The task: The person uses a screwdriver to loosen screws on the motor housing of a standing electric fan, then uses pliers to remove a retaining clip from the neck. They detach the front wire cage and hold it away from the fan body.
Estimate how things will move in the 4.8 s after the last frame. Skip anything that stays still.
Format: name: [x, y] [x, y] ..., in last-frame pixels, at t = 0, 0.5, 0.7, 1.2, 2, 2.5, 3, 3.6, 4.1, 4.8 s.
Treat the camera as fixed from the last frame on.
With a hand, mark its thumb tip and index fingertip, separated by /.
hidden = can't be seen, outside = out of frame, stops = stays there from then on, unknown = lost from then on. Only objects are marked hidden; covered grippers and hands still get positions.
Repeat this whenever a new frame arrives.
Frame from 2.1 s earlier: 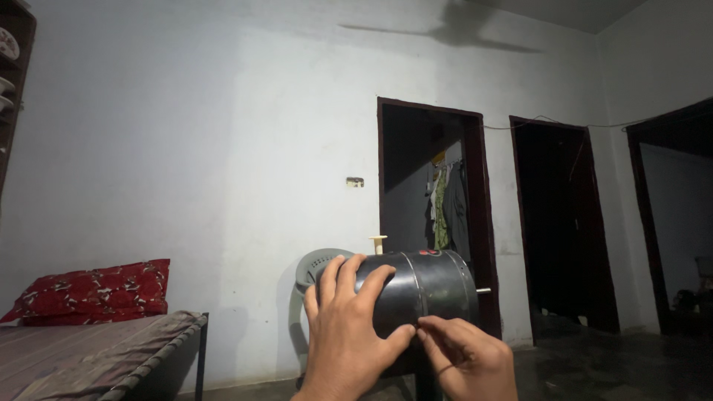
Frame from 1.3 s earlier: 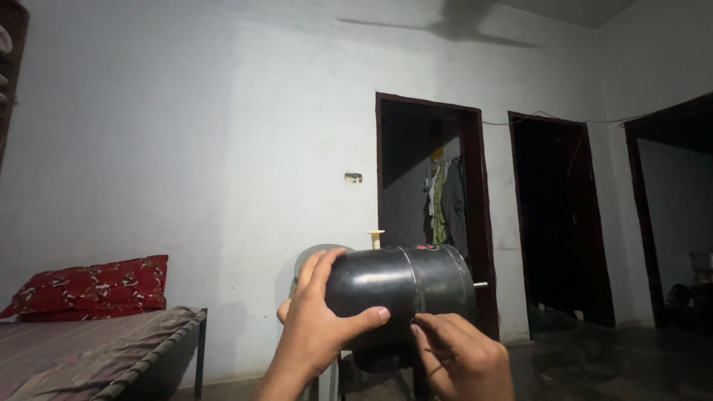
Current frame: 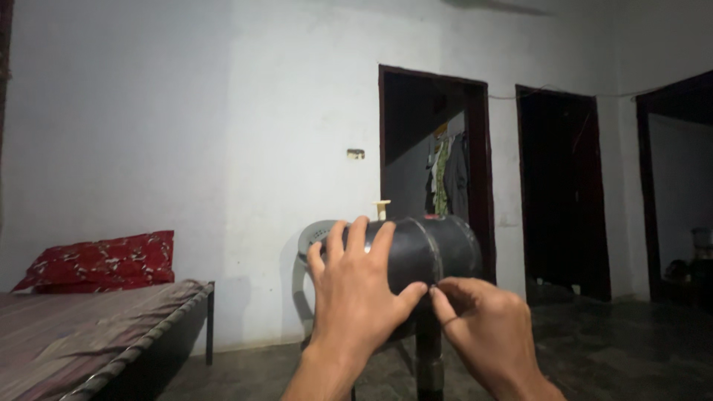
small yellow-handled screwdriver: [463, 311] [483, 288] [484, 286] [461, 322] [460, 323] [456, 324] [458, 309] [456, 302] [460, 320] [445, 306]
right hand: [434, 291]/[442, 280] [437, 288]/[443, 288] [438, 290]/[445, 284] [435, 296]/[442, 282] [434, 299]/[438, 285] [433, 298]/[437, 286] [432, 304]/[434, 285] [434, 299]/[437, 288] [434, 289]/[441, 284] [430, 295]/[443, 298]

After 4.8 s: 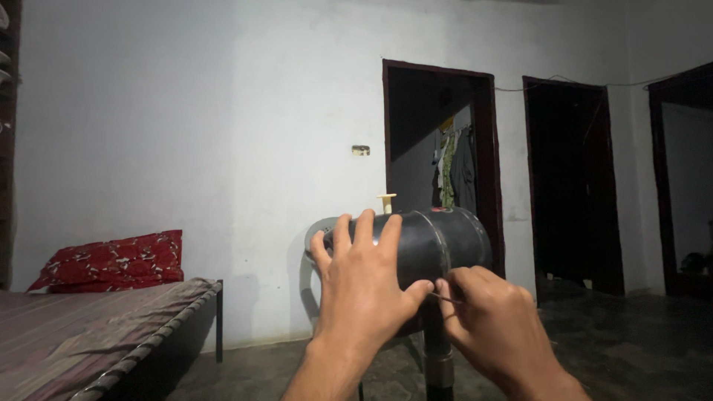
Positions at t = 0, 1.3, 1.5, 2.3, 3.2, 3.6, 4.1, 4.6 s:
small yellow-handled screwdriver: [452, 300] [458, 301] [458, 299] [465, 282] [466, 288] [480, 304] [500, 325] [506, 279]
left hand: [426, 290]/[394, 215] [426, 291]/[394, 219] [425, 292]/[394, 220] [427, 294]/[396, 221] [426, 294]/[395, 222] [427, 293]/[400, 223] [437, 277]/[441, 271] [425, 263]/[421, 236]
right hand: [437, 289]/[451, 291] [437, 281]/[449, 292] [435, 286]/[445, 283] [436, 285]/[452, 289] [441, 287]/[445, 278] [443, 285]/[450, 279] [451, 274]/[447, 282] [450, 280]/[450, 284]

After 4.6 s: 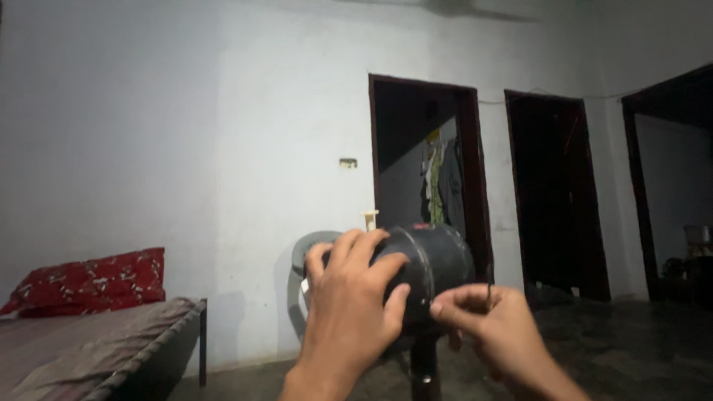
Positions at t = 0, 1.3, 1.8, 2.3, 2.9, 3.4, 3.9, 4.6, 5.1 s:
small yellow-handled screwdriver: [489, 303] [471, 300] [457, 301] [452, 334] [449, 328] [449, 326] [448, 327] [447, 321] [445, 328]
left hand: [406, 291]/[402, 263] [410, 318]/[394, 246] stops
right hand: [434, 305]/[435, 309] [421, 308]/[424, 310] [423, 311]/[426, 303] [424, 320]/[426, 303] stops

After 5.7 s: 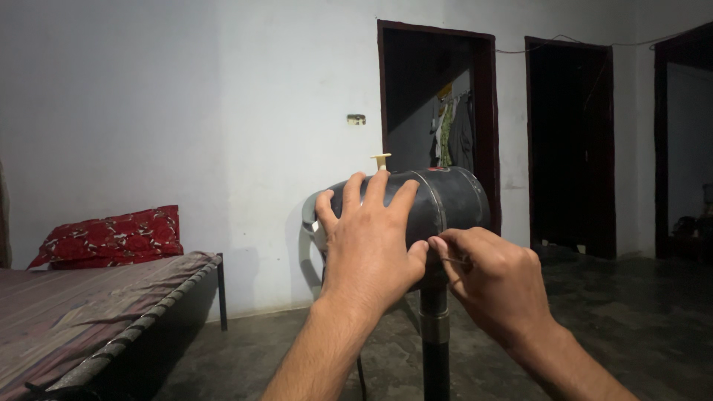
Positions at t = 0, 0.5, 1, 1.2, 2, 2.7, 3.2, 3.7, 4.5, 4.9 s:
small yellow-handled screwdriver: [459, 262] [452, 270] [450, 277] [444, 274] [447, 268] [449, 262] [455, 286] [460, 237] [458, 257] [457, 262]
right hand: [435, 248]/[444, 240] [439, 254]/[445, 241] [437, 255]/[444, 241] [440, 253]/[442, 244] [432, 252]/[439, 242] [435, 247]/[448, 254] [435, 251]/[445, 241] [470, 241]/[471, 260] [491, 282]/[464, 252] [475, 282]/[455, 253]

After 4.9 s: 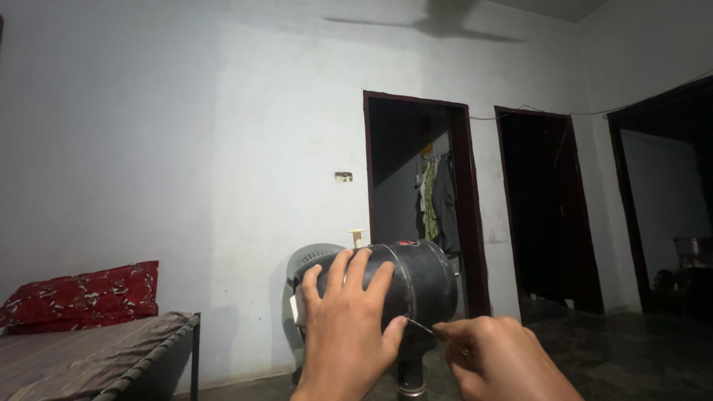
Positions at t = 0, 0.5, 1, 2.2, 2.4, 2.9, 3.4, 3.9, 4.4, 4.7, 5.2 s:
left hand: [401, 324]/[387, 259] [401, 326]/[387, 261] [401, 327]/[388, 262] [412, 332]/[420, 321] [408, 328]/[419, 319] [407, 328]/[415, 320] [414, 322]/[414, 318] stops
right hand: [457, 358]/[437, 326] [461, 364]/[440, 328] [467, 358]/[444, 333] [442, 358]/[438, 332] [457, 353]/[451, 333] [453, 352]/[448, 324] [455, 348]/[459, 356] [463, 358]/[468, 358] [455, 368]/[445, 332] [456, 357]/[467, 364] [450, 354]/[455, 353]

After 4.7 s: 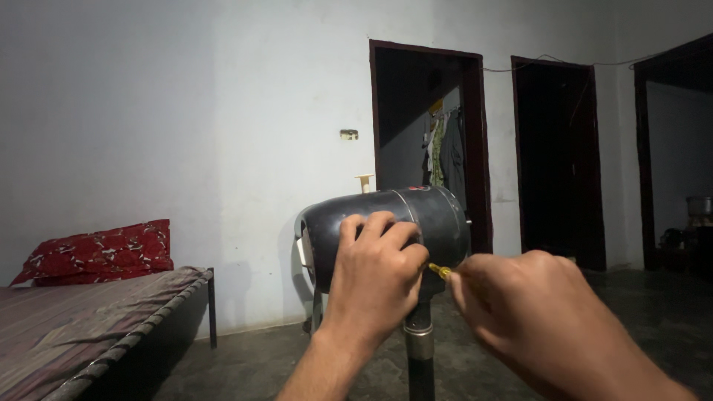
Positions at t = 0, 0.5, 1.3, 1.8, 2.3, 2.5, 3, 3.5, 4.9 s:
small yellow-handled screwdriver: [444, 272] [447, 274] [437, 273] [431, 281] [433, 277] [430, 276] [434, 278] [440, 279] outside
standing fan with black motor housing: [385, 236] [384, 236] [388, 237] [389, 239] [388, 238] [387, 237] [389, 236] [390, 238] [420, 356]
left hand: [416, 264]/[417, 261] [416, 264]/[417, 265] [401, 269]/[392, 209] [389, 286]/[371, 196] [386, 291]/[376, 198] [386, 291]/[377, 197] [387, 290]/[379, 198] [387, 289]/[381, 194] outside
right hand: [463, 301]/[474, 308] [457, 298]/[462, 298] [444, 293]/[450, 303] [443, 289]/[447, 294] [441, 286]/[444, 290] [443, 285]/[451, 286] [443, 278]/[450, 293] [448, 282]/[452, 296] outside

